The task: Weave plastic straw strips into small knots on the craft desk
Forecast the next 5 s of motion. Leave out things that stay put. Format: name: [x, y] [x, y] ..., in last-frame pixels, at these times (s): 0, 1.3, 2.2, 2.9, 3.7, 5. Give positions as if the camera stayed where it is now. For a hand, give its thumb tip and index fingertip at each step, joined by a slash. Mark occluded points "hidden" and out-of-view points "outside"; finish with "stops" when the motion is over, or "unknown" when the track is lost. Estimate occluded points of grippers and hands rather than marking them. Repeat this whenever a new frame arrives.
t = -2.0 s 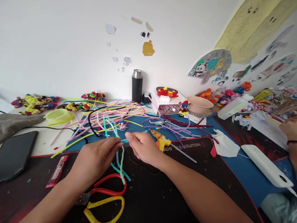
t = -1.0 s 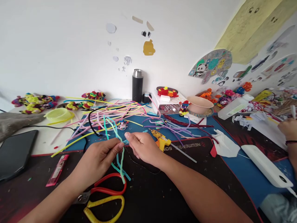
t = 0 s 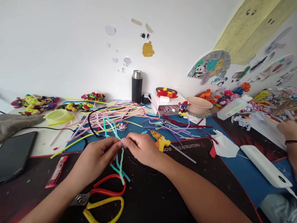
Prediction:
mint green pipe cleaner: [122, 159] [122, 159] [122, 159] [122, 159] [126, 135] [117, 134]
short folded light blue pipe cleaner: [123, 143] [126, 144] [144, 134] stops
left hand: [126, 142]/[117, 156] [122, 147]/[119, 155] [139, 130]/[136, 132] [124, 122]/[122, 123] [109, 132]/[112, 130] [120, 131]/[116, 141]
right hand: [121, 139]/[128, 148] [123, 137]/[135, 147] [153, 105]/[151, 122] [149, 107]/[149, 124] [130, 126]/[134, 140] [121, 135]/[122, 147]

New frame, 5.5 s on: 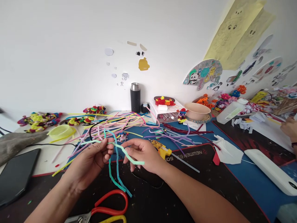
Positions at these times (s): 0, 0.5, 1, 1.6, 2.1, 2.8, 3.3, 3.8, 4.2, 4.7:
mint green pipe cleaner: [116, 145] [122, 153] [122, 157] [116, 157] [114, 157] [114, 168] [117, 164] [117, 154] [117, 154] [116, 156]
left hand: [110, 141]/[112, 142] [121, 149]/[119, 152] [122, 151]/[119, 157] [112, 143]/[118, 150] [114, 146]/[121, 152] [114, 145]/[118, 157] [117, 145]/[118, 157] [125, 146]/[124, 149] [122, 144]/[121, 150] [113, 142]/[120, 150]
right hand: [122, 149]/[120, 148] [120, 155]/[117, 152] [119, 153]/[121, 157] [112, 169]/[120, 175] [113, 164]/[124, 173] [115, 160]/[125, 171] [118, 154]/[122, 163] [117, 165]/[123, 166] [121, 159]/[123, 164] [120, 163]/[120, 172]

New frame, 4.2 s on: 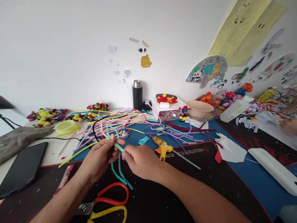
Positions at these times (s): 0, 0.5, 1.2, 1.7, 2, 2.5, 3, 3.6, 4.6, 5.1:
mint green pipe cleaner: [118, 146] [117, 149] [118, 147] [115, 143] [115, 143] [112, 141] stops
left hand: [123, 137]/[123, 145] [115, 135]/[122, 144] [114, 134]/[116, 142] [111, 133]/[112, 138] [110, 132]/[111, 138] [106, 129]/[108, 135] [107, 129]/[109, 136] [108, 131]/[109, 138] [107, 132]/[110, 137] [105, 130]/[109, 137]
right hand: [123, 154]/[125, 158] [121, 156]/[121, 165] [118, 157]/[126, 160] [115, 155]/[129, 159] [119, 151]/[128, 159] [120, 147]/[125, 157] [122, 147]/[132, 157] [121, 147]/[132, 157] [122, 147]/[125, 157] [120, 147]/[124, 158]

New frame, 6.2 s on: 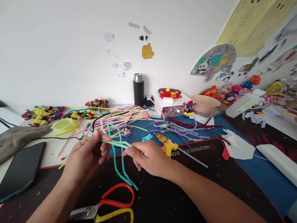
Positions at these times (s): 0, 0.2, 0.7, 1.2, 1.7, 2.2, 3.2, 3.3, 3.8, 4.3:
mint green pipe cleaner: [113, 142] [112, 142] [113, 145] [113, 144] [112, 144] [114, 144] [113, 144] [113, 144] [112, 142] [109, 151]
left hand: [105, 132]/[110, 140] [104, 130]/[109, 139] [106, 132]/[110, 142] [107, 132]/[111, 141] [107, 131]/[108, 141] [116, 133]/[113, 142] [109, 131]/[110, 139] [108, 131]/[111, 138] [109, 138]/[112, 139] [110, 136]/[106, 140]
right hand: [125, 148]/[124, 160] [123, 150]/[124, 162] [122, 152]/[135, 161] [122, 153]/[129, 165] [122, 152]/[133, 159] [122, 152]/[129, 155] [124, 153]/[132, 165] [125, 151]/[132, 165] [123, 149]/[135, 164] [123, 151]/[126, 163]

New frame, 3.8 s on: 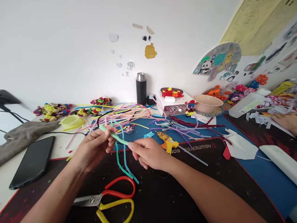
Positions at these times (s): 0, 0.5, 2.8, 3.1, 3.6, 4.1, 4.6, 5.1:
mint green pipe cleaner: [115, 136] [112, 145] [124, 161] [127, 162] [127, 166] [129, 160] [128, 167] [134, 145]
left hand: [112, 132]/[115, 134] [113, 131]/[110, 135] [137, 148]/[133, 151] [136, 148]/[133, 154] [133, 151]/[138, 142] [135, 147]/[129, 125] [141, 152]/[132, 128] [140, 150]/[132, 164]
right hand: [125, 144]/[136, 158] [125, 146]/[128, 158] [129, 141]/[132, 145] [131, 141]/[133, 145] [130, 143]/[132, 144] [133, 131]/[135, 136] [124, 145]/[131, 149] [133, 131]/[138, 138]

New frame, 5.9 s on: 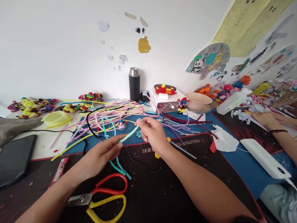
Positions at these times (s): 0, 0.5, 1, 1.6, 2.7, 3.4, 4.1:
mint green pipe cleaner: [128, 136] [129, 136] [119, 163] [121, 148] [115, 137] [121, 144] [123, 140]
left hand: [125, 144]/[126, 147] [125, 144]/[123, 154] [126, 146]/[122, 152] [121, 137]/[117, 144] [115, 135]/[111, 139] [125, 150]/[115, 156] [130, 150]/[123, 155]
right hand: [135, 118]/[136, 126] [136, 118]/[137, 126] [120, 135]/[127, 141] [118, 136]/[119, 139] [118, 137]/[122, 143] [117, 142]/[126, 145] [119, 136]/[126, 140]

